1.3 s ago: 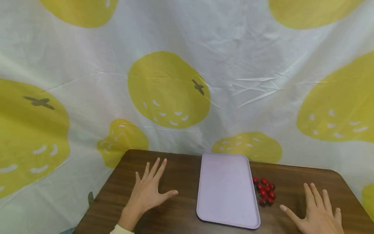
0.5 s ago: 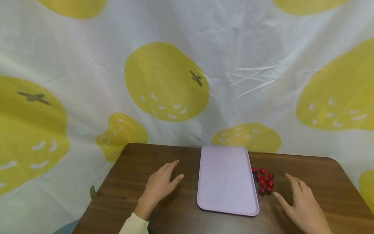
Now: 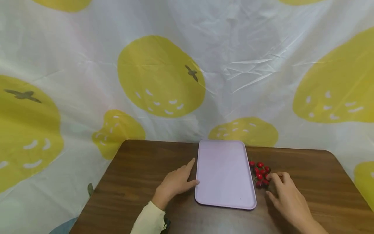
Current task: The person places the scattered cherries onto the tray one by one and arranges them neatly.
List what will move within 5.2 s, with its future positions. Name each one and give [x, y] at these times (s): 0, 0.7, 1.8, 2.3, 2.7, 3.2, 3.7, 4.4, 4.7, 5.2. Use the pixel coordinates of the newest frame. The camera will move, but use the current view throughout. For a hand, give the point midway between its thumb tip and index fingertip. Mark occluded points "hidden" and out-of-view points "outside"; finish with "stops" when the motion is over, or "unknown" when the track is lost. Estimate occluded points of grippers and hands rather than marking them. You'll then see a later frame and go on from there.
dark red cherry: [259, 184] [259, 184] hidden [258, 184] [250, 175] [235, 163] [222, 156] [215, 148] [212, 147] [211, 147]
left hand: [198, 167] [202, 153] [202, 151] stops
right hand: [264, 181] [260, 179] [255, 182] [255, 182] [247, 173] [233, 161] [221, 155] [214, 147] [211, 147] [210, 146]

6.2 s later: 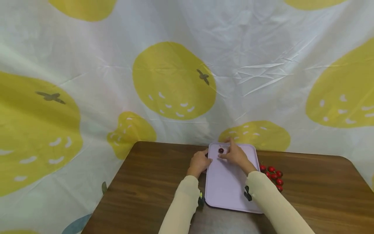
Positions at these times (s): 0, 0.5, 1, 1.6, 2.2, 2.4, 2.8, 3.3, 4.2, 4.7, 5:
red cherry: [280, 189] [280, 189] [280, 189] [280, 189] [279, 186] [279, 185] [281, 187] [284, 188] [257, 169] [241, 158] [234, 152]
right hand: [222, 146] [230, 160] [258, 184] [277, 187] [273, 180] [272, 180] [274, 182] [276, 183] [252, 166] [238, 156] [233, 151]

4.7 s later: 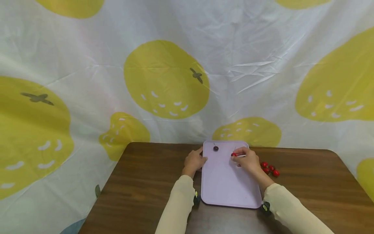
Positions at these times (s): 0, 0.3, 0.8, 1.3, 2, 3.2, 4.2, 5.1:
red cherry: [234, 155] [228, 150] [224, 148] stops
right hand: [232, 153] [226, 149] [222, 146] [222, 147] [221, 145] [254, 156] [258, 172] [256, 168]

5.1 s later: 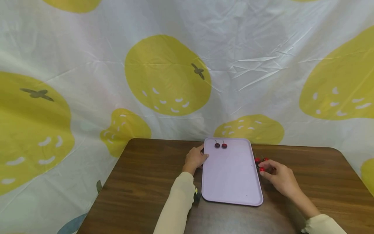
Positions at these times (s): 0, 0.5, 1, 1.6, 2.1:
red cherry: [262, 170] [250, 163] [239, 152] [233, 145] [232, 144]
right hand: [257, 166] [247, 161] [237, 151] [232, 145] [230, 145]

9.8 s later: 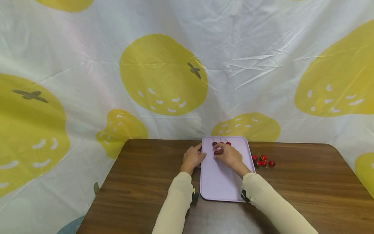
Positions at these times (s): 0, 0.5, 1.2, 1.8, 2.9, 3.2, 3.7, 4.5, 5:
red cherry: [272, 163] [272, 163] [272, 163] hidden [271, 162] [270, 162] [272, 161] [248, 155] [230, 154]
right hand: [215, 151] [216, 151] [222, 156] [254, 156] [268, 159] [267, 159] [267, 158] [246, 152] [229, 152]

